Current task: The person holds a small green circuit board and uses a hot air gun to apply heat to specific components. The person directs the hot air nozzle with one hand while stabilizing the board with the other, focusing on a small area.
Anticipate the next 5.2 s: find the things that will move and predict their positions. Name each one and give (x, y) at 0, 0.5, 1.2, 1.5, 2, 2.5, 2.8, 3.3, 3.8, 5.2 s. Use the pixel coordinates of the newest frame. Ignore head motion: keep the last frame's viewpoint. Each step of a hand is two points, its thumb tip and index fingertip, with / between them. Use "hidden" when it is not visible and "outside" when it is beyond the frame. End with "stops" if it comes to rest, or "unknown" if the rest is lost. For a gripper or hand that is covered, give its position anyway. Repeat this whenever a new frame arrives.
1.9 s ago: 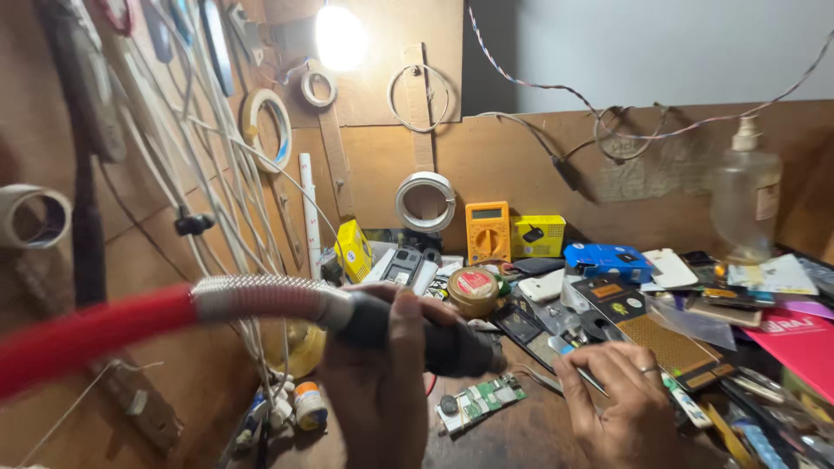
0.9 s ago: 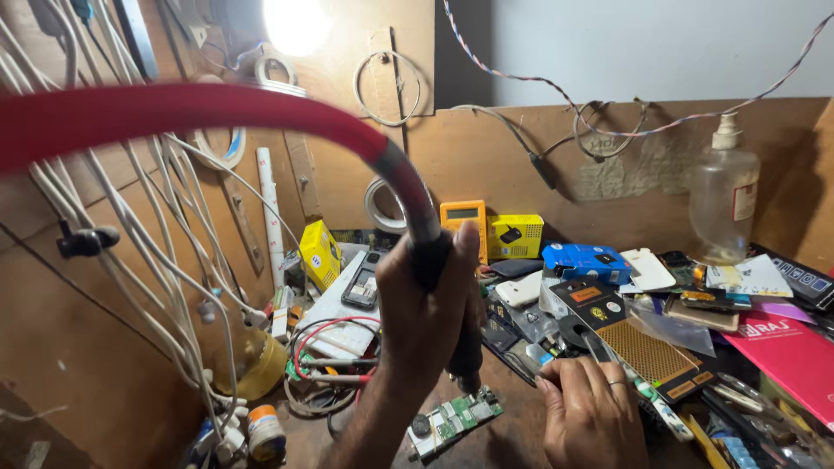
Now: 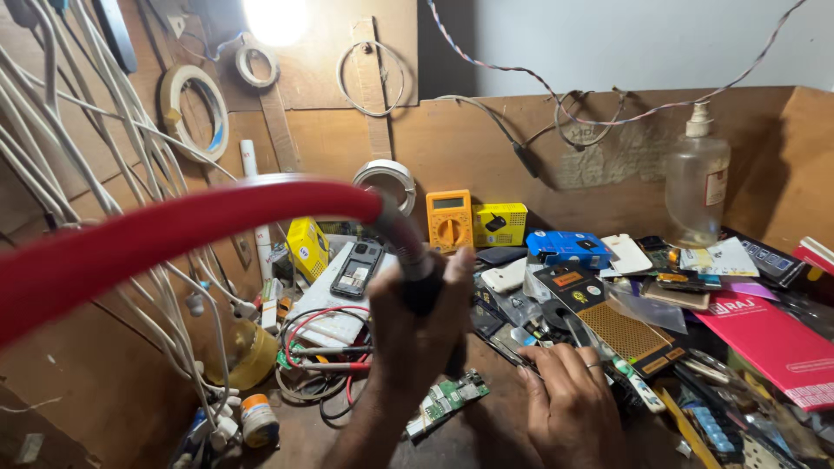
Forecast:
black hot air gun with red hose: (422, 289) (418, 289) (412, 289) (412, 281) (403, 266) (421, 264) (432, 265) (417, 269) (441, 275) (439, 264)
left hand: (464, 257)/(456, 294) (467, 258)/(456, 297) (462, 258)/(448, 301) (460, 251)/(452, 292) (455, 231)/(450, 274) (466, 236)/(464, 277) (473, 241)/(465, 285) (470, 243)/(464, 280) (473, 249)/(470, 287) (471, 237)/(466, 275)
right hand: (525, 372)/(526, 348) (525, 365)/(525, 347) (521, 365)/(523, 349) (517, 367)/(520, 353) (516, 370)/(519, 359) (514, 370)/(519, 360) (513, 372)/(519, 364) (517, 370)/(523, 362) (520, 360)/(526, 345) (514, 368)/(521, 355)

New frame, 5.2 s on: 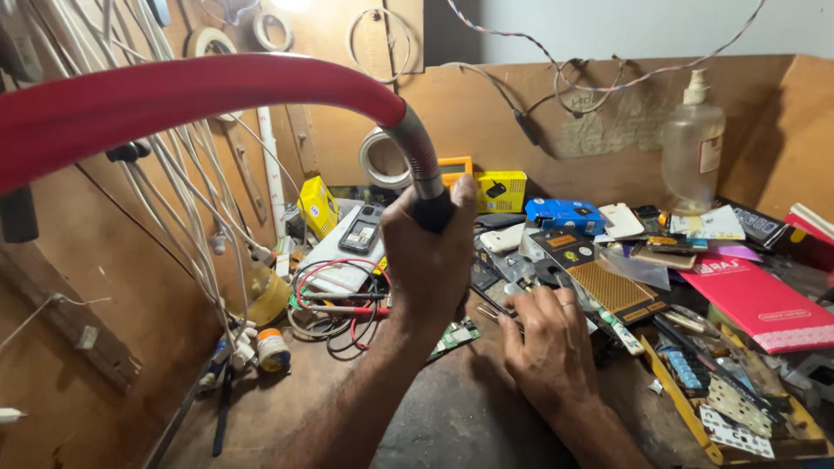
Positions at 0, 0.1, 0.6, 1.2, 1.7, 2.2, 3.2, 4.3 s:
black hot air gun with red hose: (433, 211) (415, 211) (431, 210) (426, 216) (410, 223) (421, 214) (395, 217) (409, 228)
metal tweezers: (496, 311) (500, 320) (494, 313) (496, 314) (496, 315) (493, 302) (499, 294) (493, 312)
left hand: (462, 186)/(457, 222) (455, 185)/(452, 223) (463, 189)/(457, 225) (455, 194)/(453, 230) (452, 194)/(449, 227) (458, 196)/(450, 230) (432, 192)/(429, 229) (444, 196)/(440, 231)
right hand: (502, 319)/(509, 308) (502, 324)/(509, 311) (503, 325)/(510, 321) (499, 324)/(508, 319) (503, 326)/(510, 322) (502, 313)/(508, 311) (491, 304)/(505, 288) (496, 320)/(500, 309)

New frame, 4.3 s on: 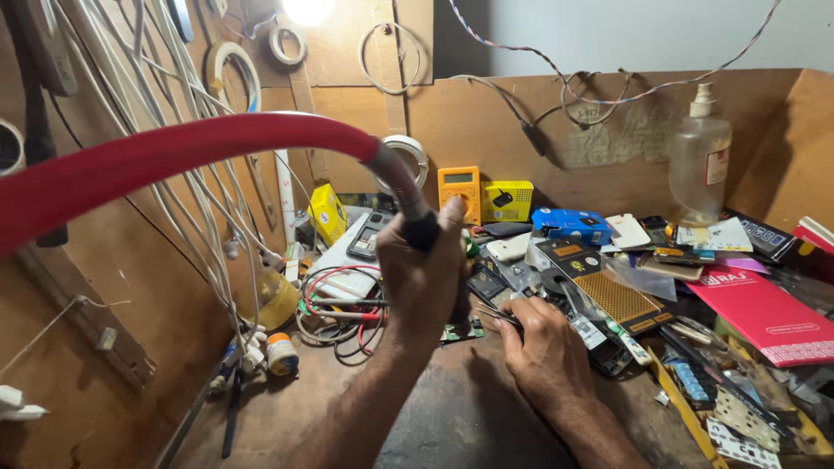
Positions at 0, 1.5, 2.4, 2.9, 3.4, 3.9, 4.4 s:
black hot air gun with red hose: (420, 231) (411, 229) (411, 232) (409, 240) (401, 228) (421, 236) (405, 235)

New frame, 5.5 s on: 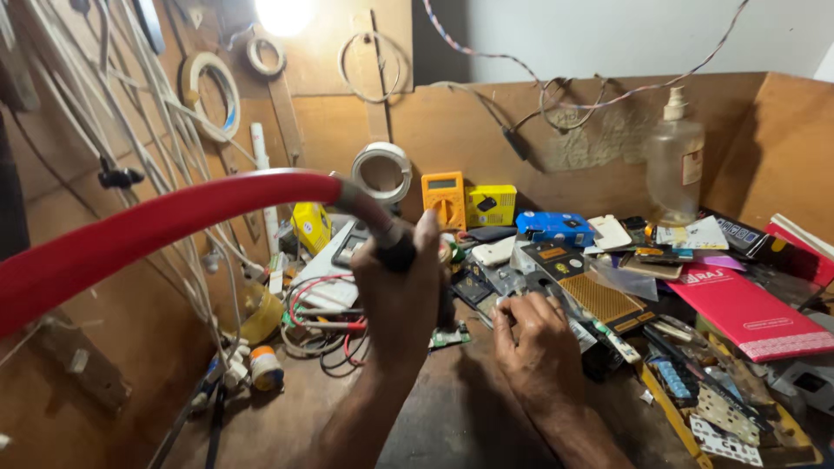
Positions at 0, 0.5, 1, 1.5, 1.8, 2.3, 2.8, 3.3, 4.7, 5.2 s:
black hot air gun with red hose: (397, 251) (385, 249) (401, 250) (384, 246) (381, 248) (404, 258) (380, 256) (408, 247) (382, 240) (400, 251)

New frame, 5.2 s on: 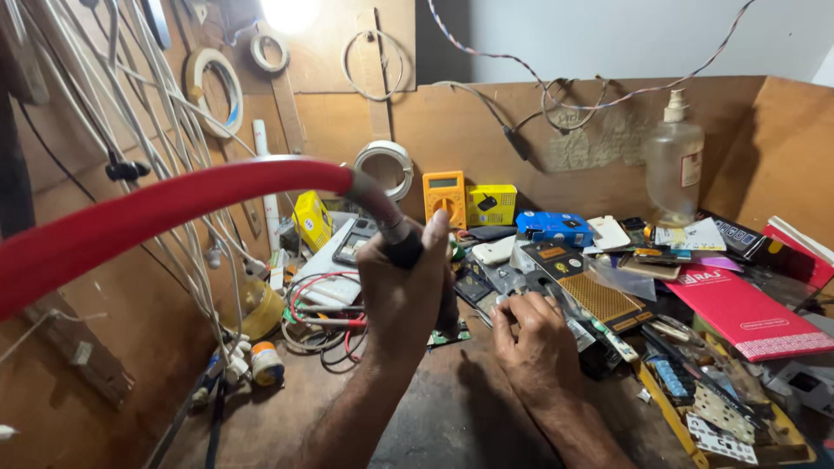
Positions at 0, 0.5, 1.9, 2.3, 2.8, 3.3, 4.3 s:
black hot air gun with red hose: (403, 248) (385, 238) (398, 244) (386, 241) (403, 242) (384, 241) (342, 251)
left hand: (434, 217)/(431, 256) (427, 211)/(428, 251) (433, 213)/(432, 254) (427, 215)/(425, 255) (438, 211)/(430, 254) (425, 212)/(425, 247) (379, 213)/(379, 238)
right hand: (494, 314)/(503, 314) (495, 312)/(504, 312) (495, 312)/(503, 313) (494, 310)/(503, 311) (494, 311)/(503, 314) (493, 310)/(502, 311) (499, 345)/(452, 321)

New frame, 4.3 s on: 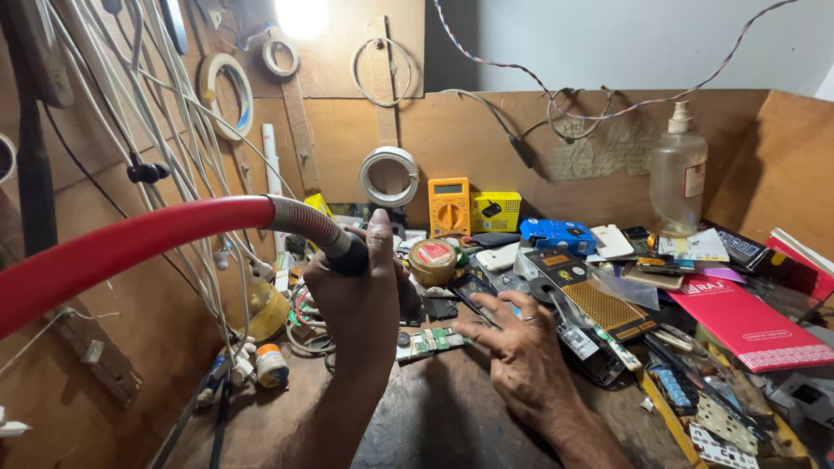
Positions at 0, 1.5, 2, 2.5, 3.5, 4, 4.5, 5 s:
black hot air gun with red hose: (348, 257) (408, 252) (387, 253) (393, 249) (392, 251) (399, 256) (389, 254) (380, 257)
metal tweezers: (482, 313) (497, 323) (493, 326) (494, 326) (494, 327) (495, 322) (492, 327) (511, 344)
left hand: (384, 220)/(384, 244) (439, 221)/(438, 261) (431, 224)/(432, 260) (429, 222)/(427, 264) (429, 224)/(427, 260) (437, 224)/(436, 261) (428, 222)/(425, 258) (419, 228)/(418, 257)
right hand: (501, 353)/(455, 328) (504, 317)/(504, 304) (503, 320)/(503, 306) (503, 318)/(504, 309) (504, 317)/(505, 307) (505, 314)/(505, 305) (503, 314)/(519, 283) (551, 281)/(582, 257)

